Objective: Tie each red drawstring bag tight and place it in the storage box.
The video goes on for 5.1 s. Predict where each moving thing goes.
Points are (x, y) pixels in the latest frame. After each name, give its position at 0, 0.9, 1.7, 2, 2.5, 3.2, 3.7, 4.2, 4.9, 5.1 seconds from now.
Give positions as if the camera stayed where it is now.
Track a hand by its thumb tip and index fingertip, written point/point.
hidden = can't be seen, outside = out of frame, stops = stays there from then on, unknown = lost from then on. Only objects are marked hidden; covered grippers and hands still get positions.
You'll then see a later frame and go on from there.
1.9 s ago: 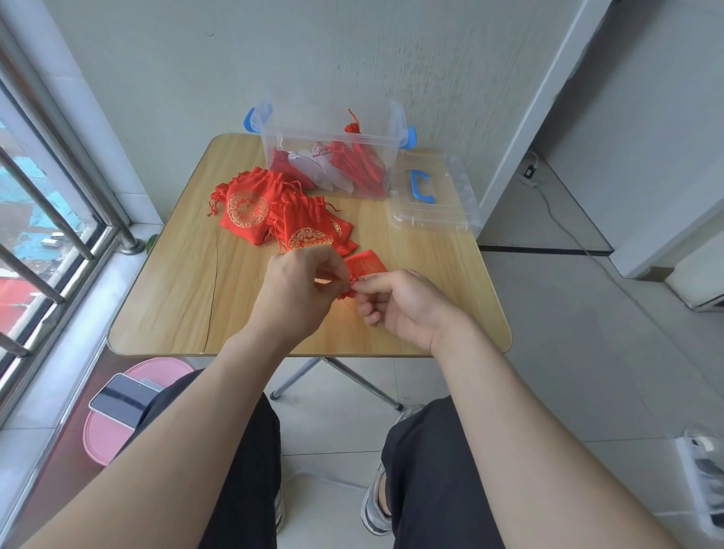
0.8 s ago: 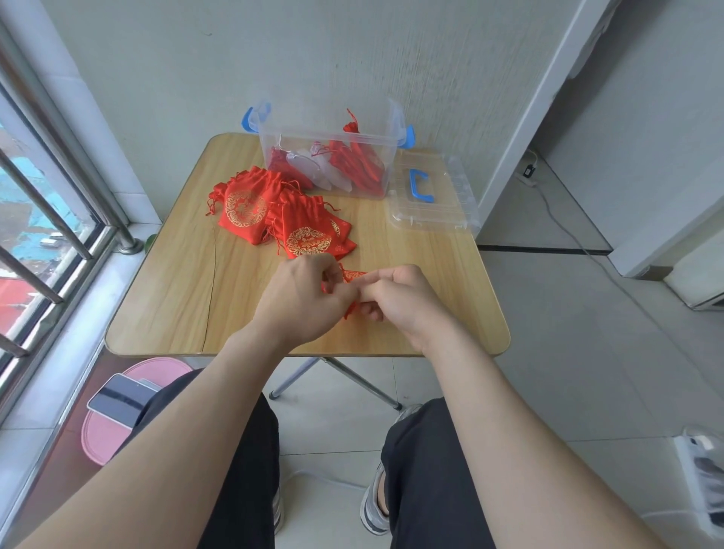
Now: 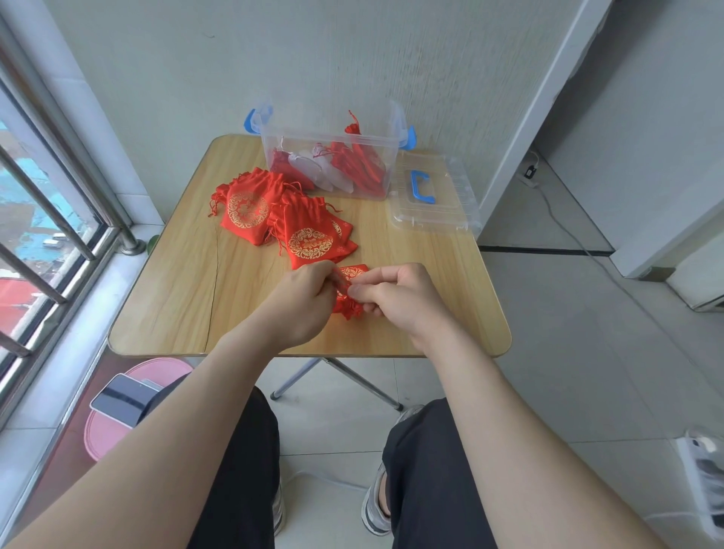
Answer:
red drawstring bag with gold emblem: (350, 288) (340, 293) (343, 262) (352, 180) (370, 80) (356, 152) stops
red drawstring bag with gold emblem: (310, 231) (310, 231) (310, 231) (310, 231) (310, 231) (319, 220) (333, 208) (348, 202) (351, 200) (360, 197)
left hand: (325, 282)/(340, 292) (321, 268)/(302, 298) (303, 216)/(318, 226) (318, 240)/(323, 228) (337, 235)/(325, 203) (297, 215)/(292, 189) (320, 183)/(323, 170) (341, 172)/(343, 173) (308, 176)/(316, 170) (301, 178)/(308, 168)
right hand: (351, 293)/(352, 288) (350, 315)/(347, 292) (356, 252)/(357, 258) (366, 187)/(364, 194) (380, 92)/(377, 95) (357, 178)/(345, 168) (354, 208)/(366, 198) (368, 174)/(357, 180) (380, 176)/(369, 182) (388, 175)/(380, 179)

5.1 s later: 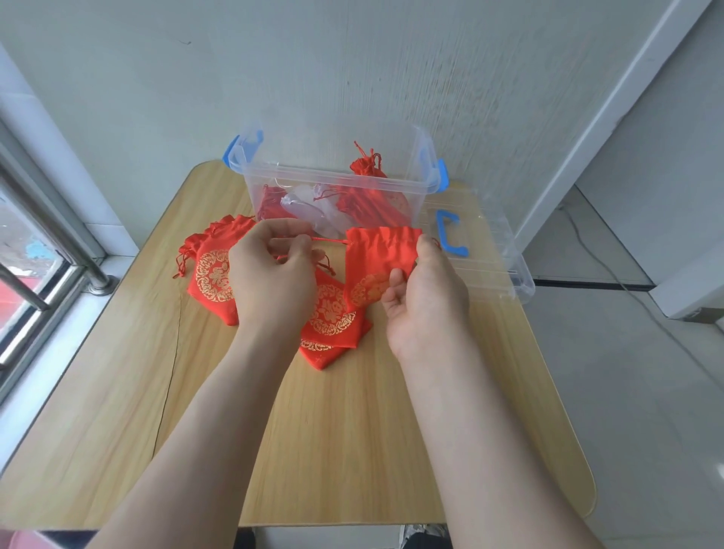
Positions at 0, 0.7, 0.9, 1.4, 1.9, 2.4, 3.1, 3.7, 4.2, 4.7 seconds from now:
red drawstring bag with gold emblem: (377, 266) (363, 285) (363, 297) (361, 311) (362, 323) (371, 314) (366, 275) (371, 297) (381, 293) (376, 291)
left hand: (294, 242)/(304, 228) (286, 248)/(278, 234) (295, 242)/(277, 232) (326, 212)/(307, 216) (349, 239)/(336, 239) (364, 257)/(380, 276) (334, 255)/(350, 257) (344, 267)/(364, 276) (365, 258)/(378, 276) (360, 250)/(366, 287)
right hand: (417, 237)/(405, 240) (424, 257)/(420, 247) (436, 262)/(437, 261) (351, 281)/(369, 305) (332, 278)/(335, 295) (368, 245)/(371, 266) (410, 245)/(390, 228) (387, 238)/(368, 249) (383, 240)/(368, 244) (386, 258)/(372, 234)

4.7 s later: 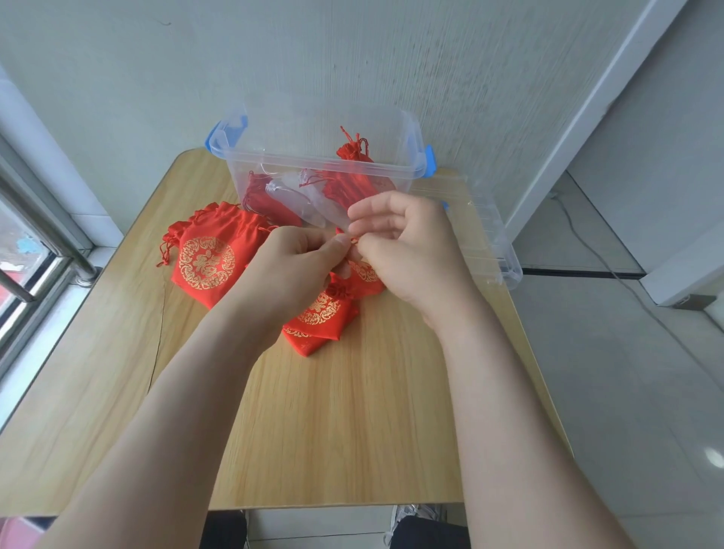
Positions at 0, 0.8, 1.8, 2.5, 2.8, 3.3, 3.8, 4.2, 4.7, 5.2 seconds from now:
red drawstring bag with gold emblem: (360, 276) (343, 287) (346, 282) (350, 286) (342, 285) (357, 281) (359, 281) (357, 277) (358, 277) (351, 279)
left hand: (343, 235)/(349, 272) (339, 248)/(351, 264) (327, 268)/(323, 256) (345, 264)/(349, 276) (325, 252)/(333, 269) (295, 288)/(315, 291) (344, 313)/(329, 317) (336, 284)/(335, 295) (323, 283)/(327, 293) (333, 269)/(330, 290)
right hand: (369, 243)/(355, 218) (343, 257)/(332, 239) (338, 257)/(338, 272) (352, 249)/(351, 257) (352, 259)/(347, 267) (384, 306)/(385, 294) (371, 311)/(374, 315) (377, 297)/(380, 299) (368, 294)/(380, 283) (363, 287)/(344, 273)

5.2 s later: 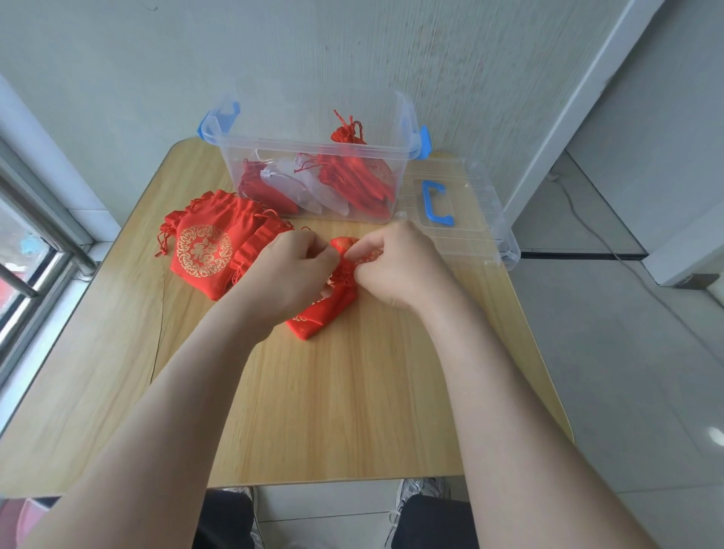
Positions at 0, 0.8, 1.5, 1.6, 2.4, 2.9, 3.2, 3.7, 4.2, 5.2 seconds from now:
red drawstring bag with gold emblem: (347, 263) (353, 286) (360, 280) (360, 279) (361, 290) (351, 278) (350, 277) (346, 285) (339, 273) (355, 270)
left hand: (329, 253)/(327, 274) (336, 247)/(336, 282) (342, 240)/(339, 257) (345, 245)/(343, 261) (343, 290)/(340, 304) (336, 247)/(337, 267) (331, 246)/(334, 265) (336, 262)/(340, 272) (335, 268)/(333, 256) (340, 239)/(338, 235)
right hand: (360, 270)/(341, 257) (345, 258)/(338, 272) (350, 249)/(362, 260) (357, 247)/(367, 253) (366, 243)/(346, 243) (351, 243)/(350, 205) (346, 249)/(340, 232) (335, 270)/(323, 256) (352, 264)/(335, 263) (353, 257)/(350, 253)

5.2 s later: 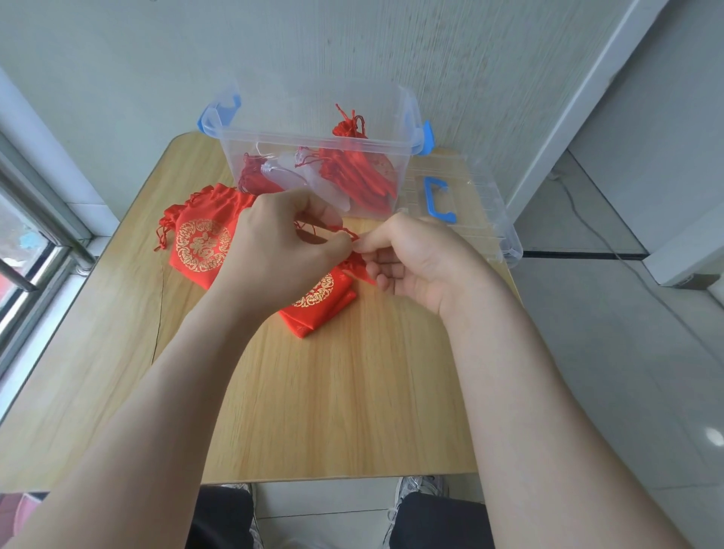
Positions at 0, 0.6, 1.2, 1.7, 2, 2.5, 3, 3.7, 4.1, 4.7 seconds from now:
red drawstring bag with gold emblem: (356, 266) (348, 264) (356, 269) (361, 288) (364, 283) (359, 278) (358, 282) (359, 283) (365, 284) (360, 291)
left hand: (342, 234)/(339, 230) (336, 235)/(338, 240) (337, 247)/(345, 248) (332, 238)/(316, 266) (343, 239)/(342, 253) (330, 212)/(315, 248) (339, 200)/(313, 255) (364, 247)/(339, 268) (336, 264)/(342, 271) (329, 217)/(301, 265)
right hand: (355, 252)/(352, 249) (352, 257)/(352, 255) (353, 254)/(356, 252) (344, 264)/(339, 259) (354, 256)/(354, 256) (349, 254)/(351, 253) (340, 258)/(340, 255) (358, 266)/(348, 259) (354, 260)/(356, 258) (340, 276)/(336, 259)

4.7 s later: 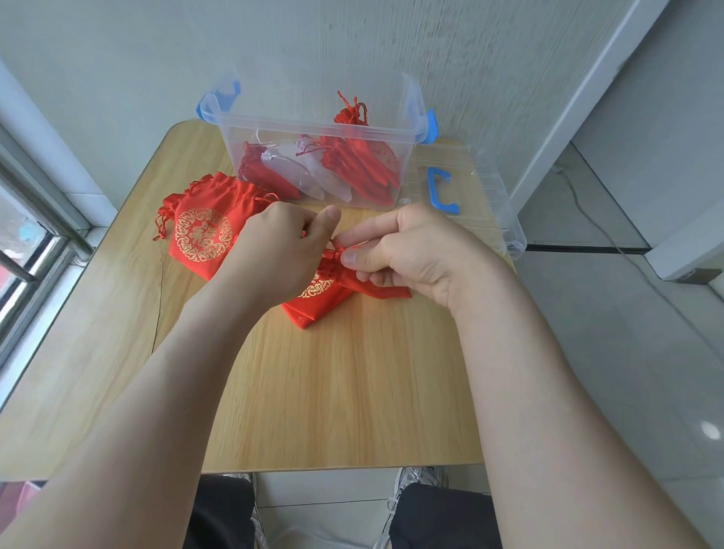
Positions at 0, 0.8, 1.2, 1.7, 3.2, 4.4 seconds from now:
red drawstring bag with gold emblem: (362, 281) (356, 277) (359, 263) (378, 135) (351, 131) (351, 131)
red drawstring bag with gold emblem: (317, 284) (317, 284) (317, 284) (317, 284) (288, 254) (341, 253)
left hand: (331, 206)/(303, 254) (325, 211)/(294, 259) (320, 167)/(290, 228) (326, 216)/(322, 240) (258, 248)/(273, 216) (293, 218)/(307, 209)
right hand: (342, 266)/(338, 248) (362, 297)/(345, 264) (349, 297)/(347, 259) (394, 137)/(384, 150) (347, 235)/(321, 224) (365, 219)/(371, 216)

